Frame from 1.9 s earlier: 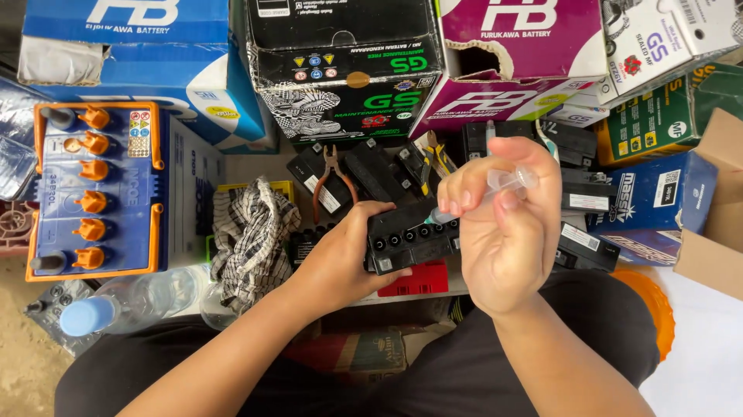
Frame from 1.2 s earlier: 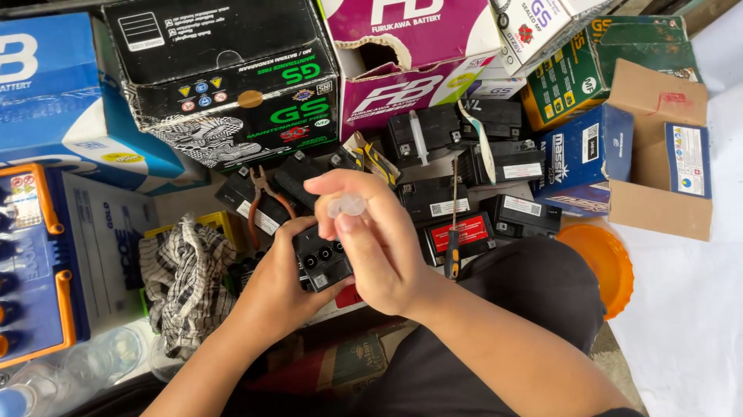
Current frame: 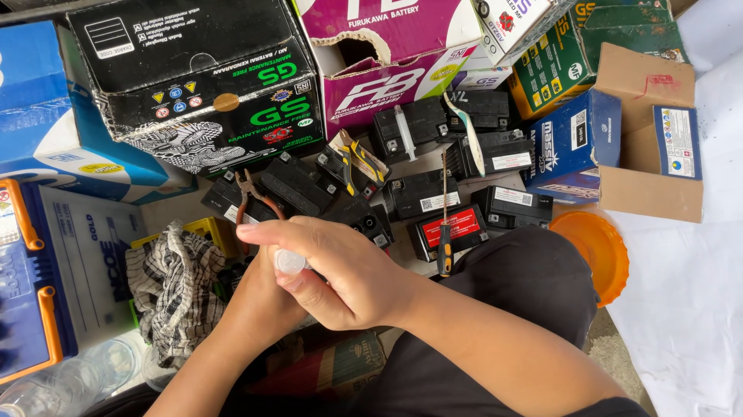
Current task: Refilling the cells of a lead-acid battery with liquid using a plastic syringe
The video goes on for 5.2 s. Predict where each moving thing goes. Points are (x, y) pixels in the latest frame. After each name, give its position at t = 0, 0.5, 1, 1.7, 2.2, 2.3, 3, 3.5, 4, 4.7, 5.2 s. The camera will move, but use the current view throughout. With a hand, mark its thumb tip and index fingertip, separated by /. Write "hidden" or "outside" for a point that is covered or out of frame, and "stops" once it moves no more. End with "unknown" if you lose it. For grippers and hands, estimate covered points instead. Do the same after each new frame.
clear plastic syringe with green needle hub: (290, 261) (312, 226) (312, 217) (314, 214) (317, 210) (320, 210) (323, 209) (322, 212) (318, 221) (366, 222) (338, 220)
right hand: (282, 274)/(250, 234) (315, 227)/(292, 216) (314, 217)/(293, 219) (319, 205)/(300, 215) (322, 201)/(302, 214) (325, 202)/(306, 213) (329, 200)/(307, 216) (328, 204)/(305, 222) (320, 218)/(300, 236) (407, 229)/(368, 214) (350, 219)/(323, 217)

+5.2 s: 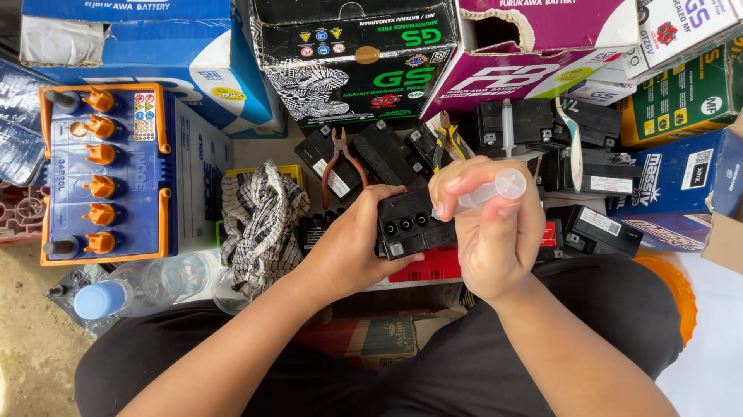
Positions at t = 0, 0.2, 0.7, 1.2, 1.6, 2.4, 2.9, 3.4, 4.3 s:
clear plastic syringe with green needle hub: (481, 195) (469, 192) (465, 188) (472, 195) (481, 199) outside (736, 389) outside (706, 352)
left hand: (413, 262)/(396, 190) (412, 260)/(396, 189) (411, 258)/(396, 193) (412, 257)/(396, 193) (411, 257)/(396, 193) (397, 249)/(369, 182) (370, 241)/(354, 176) (366, 240)/(350, 177) (375, 242)/(363, 180)
right hand: (500, 196)/(459, 189) (485, 191)/(448, 190) (486, 178)/(434, 199) (503, 188)/(442, 211) (517, 196)/(448, 219) outside (725, 385)/(715, 368) (727, 378)/outside (695, 336)/(698, 327)

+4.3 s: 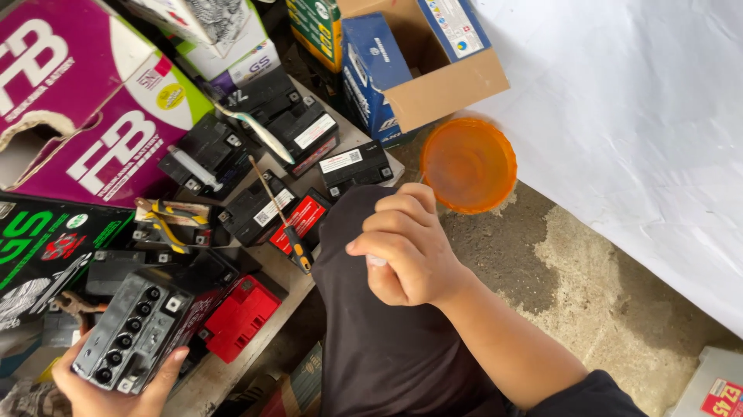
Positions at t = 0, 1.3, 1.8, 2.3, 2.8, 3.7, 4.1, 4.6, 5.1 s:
clear plastic syringe with green needle hub: (381, 255) (6, 312) outside (30, 343) (37, 335) (40, 327) (29, 336) (20, 343) (15, 349)
left hand: (179, 356)/(89, 340) (190, 369)/(111, 334) stops
right hand: (370, 247)/(353, 245) outside outside (22, 349)/outside (33, 340)/(10, 322) (28, 333)/(32, 328) (11, 340)/(30, 337) outside/(25, 334) outside/(23, 344)

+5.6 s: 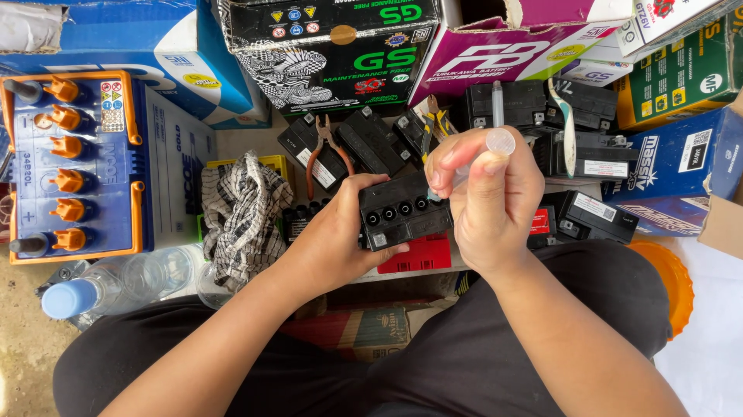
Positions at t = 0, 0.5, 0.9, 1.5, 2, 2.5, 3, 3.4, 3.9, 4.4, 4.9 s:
clear plastic syringe with green needle hub: (469, 167) (480, 167) (486, 165) (505, 210) (559, 288) (691, 332) (685, 312) (573, 237) (569, 137) (515, 156) (511, 165)
left hand: (398, 253)/(379, 178) (399, 252)/(380, 177) (399, 252)/(381, 178) (398, 250)/(379, 176) (382, 246)/(352, 175) (350, 238)/(349, 180) (371, 234)/(343, 169) (379, 238)/(355, 167) (395, 258)/(383, 181) stops
right hand: (488, 158)/(454, 163) (492, 167)/(453, 175) (507, 167)/(462, 176) (523, 226)/(468, 212) (557, 296)/(511, 263) (635, 308)/(669, 299) (631, 292)/(662, 290) (545, 236)/(584, 194) (616, 106)/(603, 33) (546, 143)/(531, 88) (540, 156)/(530, 101)

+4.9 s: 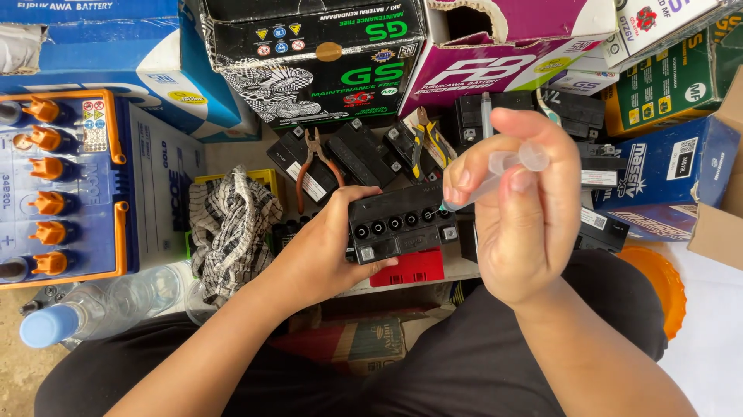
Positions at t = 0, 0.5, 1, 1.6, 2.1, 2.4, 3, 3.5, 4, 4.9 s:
clear plastic syringe with green needle hub: (488, 180) (463, 186) (453, 185) (461, 184) (459, 179) (457, 178) (461, 175) (455, 181) (454, 181) (449, 205)
right hand: (515, 170)/(503, 117) (468, 189)/(475, 133) (458, 186)/(446, 151) (475, 174)/(453, 162) (474, 166)/(450, 161) (477, 162)/(448, 163) (488, 164)/(459, 163) (466, 175)/(445, 173) (473, 171)/(446, 174) (449, 202)/(443, 192)

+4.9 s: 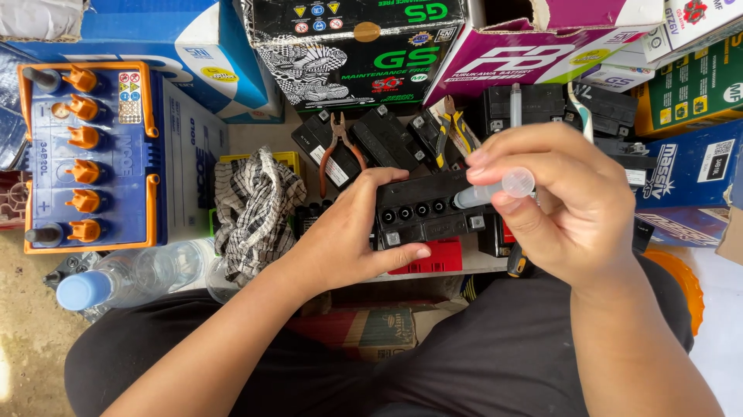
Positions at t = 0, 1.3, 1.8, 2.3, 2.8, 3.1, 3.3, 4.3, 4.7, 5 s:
clear plastic syringe with green needle hub: (488, 192) (486, 190) (492, 190) (493, 188) (494, 186) (496, 186) (497, 184) (499, 185) (503, 185) (571, 194)
left hand: (422, 253)/(397, 178) (472, 222)/(480, 185) (472, 221)/(482, 186) (473, 221)/(484, 190) (473, 218)/(488, 182) (475, 218)/(490, 186) (475, 217)/(489, 185) (473, 219)/(489, 185) (473, 219)/(488, 185) (485, 220)/(507, 189)
right hand: (488, 190)/(482, 179) (484, 189)/(485, 168) (489, 190)/(491, 168) (493, 186)/(494, 164) (495, 185)/(498, 159) (501, 184)/(503, 159) (502, 182)/(505, 158) (510, 176)/(515, 155) (522, 174)/(520, 151) (600, 186)/(592, 159)

